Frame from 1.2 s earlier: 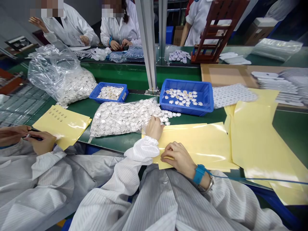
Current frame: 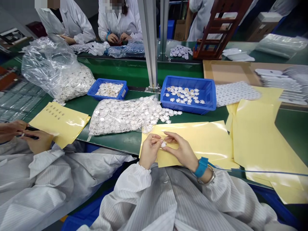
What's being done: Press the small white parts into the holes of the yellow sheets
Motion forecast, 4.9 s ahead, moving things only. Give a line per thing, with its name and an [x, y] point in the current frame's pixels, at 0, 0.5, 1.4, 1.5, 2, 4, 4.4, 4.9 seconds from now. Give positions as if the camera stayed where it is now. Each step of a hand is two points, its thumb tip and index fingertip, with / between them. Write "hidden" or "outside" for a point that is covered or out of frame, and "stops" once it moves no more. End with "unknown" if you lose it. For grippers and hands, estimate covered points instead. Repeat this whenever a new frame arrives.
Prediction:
yellow backing sheet: [193, 144] [193, 144] [193, 144] [193, 144] [193, 144] hidden [285, 156] [285, 156]
left hand: [164, 140]/[160, 139] [166, 141]/[169, 145] [166, 142]/[168, 145] [166, 142]/[168, 145] [166, 142]/[168, 146] [161, 114]/[159, 106] [160, 112]/[158, 110] [167, 115]/[169, 112]
right hand: [164, 146]/[164, 134] [168, 139]/[169, 135] [167, 141]/[168, 143] [167, 142]/[168, 143] [166, 142]/[167, 140] unknown

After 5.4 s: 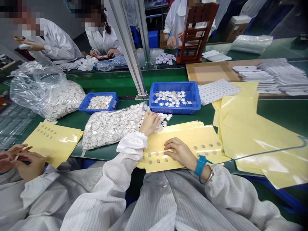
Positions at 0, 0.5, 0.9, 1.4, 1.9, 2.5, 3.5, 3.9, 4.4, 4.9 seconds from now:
small white round part: hidden [162, 124] [165, 132] [166, 135] [166, 137] [167, 135] hidden hidden hidden hidden
left hand: [160, 116]/[161, 120] [158, 123]/[160, 125] [162, 129]/[164, 131] [166, 136]/[168, 141] [166, 137]/[168, 144] [167, 136]/[169, 143] [150, 148]/[152, 140] [148, 140]/[152, 143] [151, 142]/[155, 144] [151, 142]/[154, 145]
right hand: [164, 152]/[165, 152] [164, 152]/[165, 152] [171, 138]/[172, 139] [168, 132]/[170, 133] [167, 134]/[169, 135] [166, 134]/[169, 132] [156, 155]/[156, 154] [155, 154]/[157, 154] [154, 143]/[156, 144] unknown

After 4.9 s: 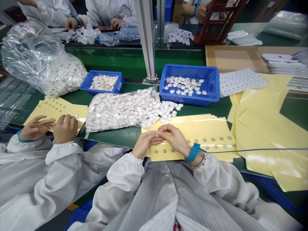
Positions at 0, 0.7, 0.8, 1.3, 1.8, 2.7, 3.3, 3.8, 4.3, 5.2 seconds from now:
small white round part: hidden hidden hidden hidden [151, 122] [154, 133] [154, 135] [155, 134] hidden hidden
left hand: [159, 131]/[162, 135] [159, 129]/[164, 133] [160, 127]/[167, 130] [151, 119]/[154, 118] [150, 123]/[150, 123] [155, 133]/[153, 133] [156, 133]/[154, 134] [155, 134]/[153, 134] [157, 122]/[160, 127] [157, 124]/[155, 122]

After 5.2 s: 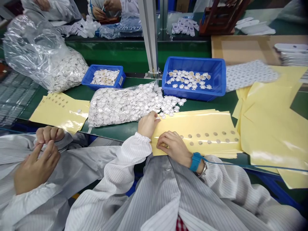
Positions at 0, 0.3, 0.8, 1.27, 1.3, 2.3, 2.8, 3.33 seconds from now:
small white round part: hidden hidden [155, 121] [155, 121] [155, 121] [164, 128] [165, 128] [166, 123]
left hand: [158, 120]/[157, 117] [158, 120]/[157, 117] [154, 123]/[156, 121] [155, 122]/[154, 123] [156, 122]/[154, 124] [165, 128]/[166, 132] [166, 128]/[166, 132] [164, 119]/[166, 127]
right hand: [157, 146]/[158, 147] [157, 146]/[159, 148] [169, 126]/[170, 127] [169, 125]/[171, 124] [169, 125]/[170, 123] [166, 126]/[167, 128] [167, 126]/[167, 128] [165, 125]/[169, 121]

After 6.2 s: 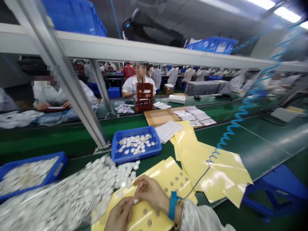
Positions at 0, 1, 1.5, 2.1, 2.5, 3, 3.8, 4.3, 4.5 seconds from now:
small white round part: hidden hidden hidden hidden hidden [134, 204] [136, 206] [140, 203] [133, 215]
left hand: [136, 196]/[134, 205] [135, 197]/[135, 202] [134, 194]/[135, 202] [115, 194]/[120, 193] [122, 196]/[124, 194] [135, 206]/[137, 217] [137, 207]/[140, 214] [135, 200]/[136, 218] [134, 188]/[140, 207]
right hand: [131, 198]/[135, 184] [137, 194]/[139, 196] [134, 199]/[140, 189] outside outside [138, 201]/[141, 205] [137, 201]/[139, 204] [136, 204]/[141, 191] [136, 207]/[134, 206]

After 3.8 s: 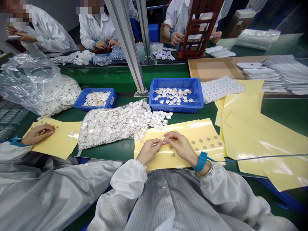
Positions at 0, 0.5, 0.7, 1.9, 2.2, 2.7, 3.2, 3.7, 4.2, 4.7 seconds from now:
left hand: [165, 142]/[166, 147] [166, 137]/[164, 148] [166, 129]/[168, 144] [164, 135]/[164, 143] [165, 137]/[164, 144] [164, 136]/[161, 145] [164, 136]/[160, 145] [166, 133]/[161, 143] [162, 124]/[165, 141] [156, 133]/[157, 129]
right hand: [165, 139]/[166, 141] [165, 140]/[170, 134] [166, 142]/[164, 141] [171, 146]/[171, 146] [170, 145]/[171, 143] [166, 136]/[168, 139] [165, 137]/[166, 139] [163, 140]/[165, 138] [165, 134]/[163, 133] [178, 155]/[178, 157]

